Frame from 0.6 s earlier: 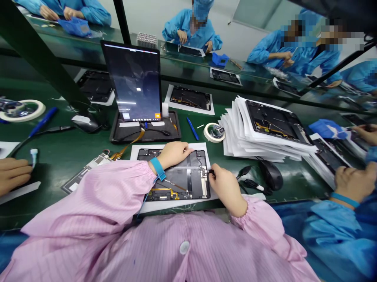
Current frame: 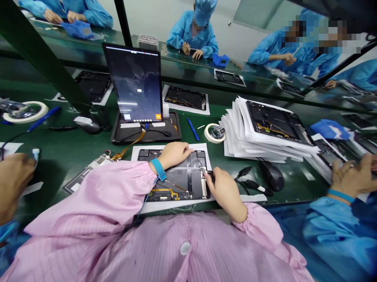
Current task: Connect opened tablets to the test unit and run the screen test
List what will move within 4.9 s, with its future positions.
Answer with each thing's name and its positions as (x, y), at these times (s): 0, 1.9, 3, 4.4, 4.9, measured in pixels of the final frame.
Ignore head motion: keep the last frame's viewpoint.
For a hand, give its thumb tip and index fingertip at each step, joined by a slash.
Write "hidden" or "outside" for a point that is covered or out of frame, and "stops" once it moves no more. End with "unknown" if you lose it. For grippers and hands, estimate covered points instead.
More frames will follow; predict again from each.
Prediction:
black USB adapter cable: (243, 172) (250, 183) stops
thin black plug cable: (211, 173) (212, 172) (227, 162) (212, 171) (212, 171)

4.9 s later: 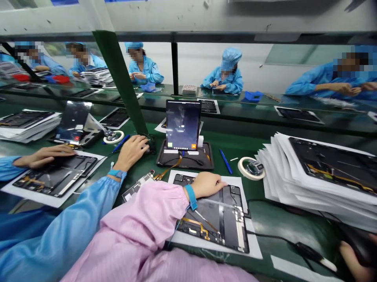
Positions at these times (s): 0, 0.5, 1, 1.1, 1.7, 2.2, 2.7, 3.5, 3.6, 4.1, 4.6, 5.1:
opened tablet on white foam sheet: (211, 213) (211, 213) (211, 213) (211, 213) (211, 213) (211, 213) (211, 213) (211, 213) (211, 213) (211, 213) (199, 206) (229, 127)
blue pen: (226, 161) (226, 161) (226, 161) (226, 161) (260, 164) (264, 210) (261, 210) (226, 168) (219, 162) stops
thin black plug cable: (248, 215) (248, 215) (256, 217) (244, 203) stops
orange flex ribbon cable: hidden hidden hidden hidden (174, 189) (158, 177) (158, 178) (160, 178) (160, 177) (158, 178) (166, 175) (174, 172)
left hand: (228, 184)/(219, 186) (228, 185)/(219, 187) (228, 186)/(220, 188) (230, 184)/(224, 182) (170, 145)/(166, 145) (194, 199)/(187, 192) (192, 204)/(186, 196) (187, 198)/(188, 200) (185, 197)/(188, 200) (188, 195)/(186, 198) (179, 153)/(178, 156) (178, 152)/(179, 153)

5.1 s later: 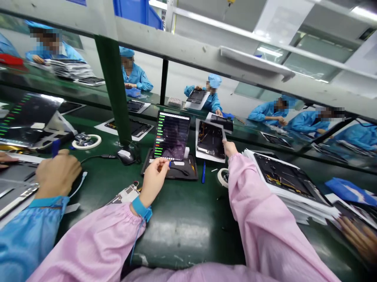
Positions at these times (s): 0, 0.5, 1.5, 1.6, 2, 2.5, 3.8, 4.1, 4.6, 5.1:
opened tablet on white foam sheet: (211, 140) (200, 146) stops
opened tablet on white foam sheet: (286, 177) (286, 177) (303, 178) (309, 176) (263, 197) (192, 216) (188, 222) stops
orange flex ribbon cable: (163, 182) (173, 178) (158, 197) hidden hidden hidden (143, 189) (144, 189) (143, 188) (168, 200)
left hand: (168, 162)/(168, 163) (178, 176)/(179, 175) (281, 172)/(281, 171) (278, 171)/(280, 170) (215, 184)/(214, 180) (175, 180)/(173, 180) (173, 203)/(176, 206) (174, 204)/(176, 207) (175, 205)/(176, 207) (175, 157)/(173, 145)
right hand: (222, 135)/(222, 135) (272, 163)/(268, 154) (280, 206)/(274, 199) (282, 209)/(278, 198) (301, 204)/(292, 195) (227, 216)/(223, 208) (178, 205)/(180, 205) (178, 205)/(180, 206) (182, 205)/(181, 204) (183, 203)/(182, 204)

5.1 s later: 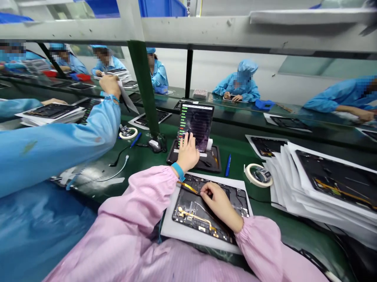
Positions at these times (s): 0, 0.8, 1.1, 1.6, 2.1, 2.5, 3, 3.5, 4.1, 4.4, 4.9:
thin black plug cable: hidden (263, 222) (264, 228) (255, 223) (255, 225) (253, 225) (258, 230) (255, 229) (252, 222) stops
orange flex ribbon cable: (188, 187) (175, 184) (177, 186) (176, 186) (175, 185) (175, 184) (174, 186) (174, 186) (172, 184) (171, 176) (171, 175)
left hand: (197, 149)/(195, 137) (219, 182)/(217, 183) (223, 187)/(217, 186) (224, 188)/(218, 190) (226, 187)/(221, 189) (226, 188)/(218, 190) (226, 189)/(217, 192) (225, 189)/(216, 191) (227, 188)/(219, 189) stops
right hand: (203, 193)/(202, 194) (258, 226)/(259, 226) (268, 233)/(264, 231) (259, 227)/(250, 220) (260, 233)/(248, 223) (256, 232)/(247, 223) (267, 236)/(258, 229) (257, 231)/(253, 223) (255, 226)/(248, 223) (254, 227)/(248, 221) (256, 230)/(248, 221)

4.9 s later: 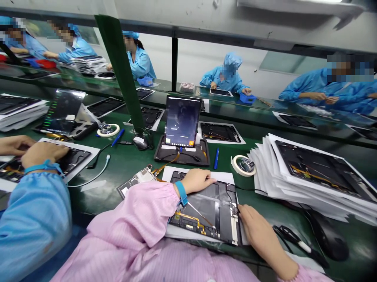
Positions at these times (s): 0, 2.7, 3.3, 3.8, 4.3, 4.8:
opened tablet on white foam sheet: (220, 132) (320, 161) (317, 163) stops
black USB adapter cable: (285, 233) (285, 233) (285, 233) (285, 233) (285, 233) (284, 220)
thin black plug cable: (240, 209) (243, 216) (243, 216) (244, 197) (245, 212) (240, 206)
orange flex ribbon cable: (159, 172) (167, 183) (179, 189) (162, 183) (163, 182) (159, 179)
left hand: (216, 181)/(208, 180) (213, 181)/(212, 181) (194, 143)/(191, 133) (218, 184)/(214, 181) (220, 179)/(214, 181) (220, 179)/(213, 182)
right hand: (243, 216)/(235, 209) (374, 162)/(376, 174) (275, 210)/(267, 205) (245, 198)/(238, 192) (247, 214)/(240, 207) (240, 207)/(238, 206)

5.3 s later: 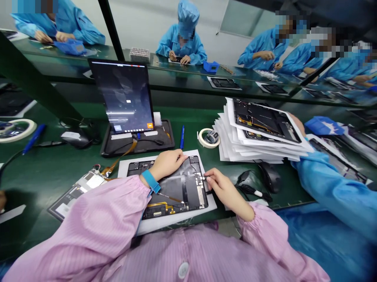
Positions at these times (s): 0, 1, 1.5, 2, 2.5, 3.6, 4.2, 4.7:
black computer mouse: (270, 177) (282, 176) (275, 173) (274, 175) (274, 178) (274, 178) (274, 178) hidden
black USB adapter cable: (243, 178) (242, 177) (242, 177) (242, 177) (242, 178) (244, 192) stops
orange flex ribbon cable: (112, 177) (114, 171) (111, 170) (109, 169) (109, 174) (108, 174) stops
right hand: (208, 177)/(205, 177) (272, 175)/(278, 164) (267, 175)/(275, 163) unknown

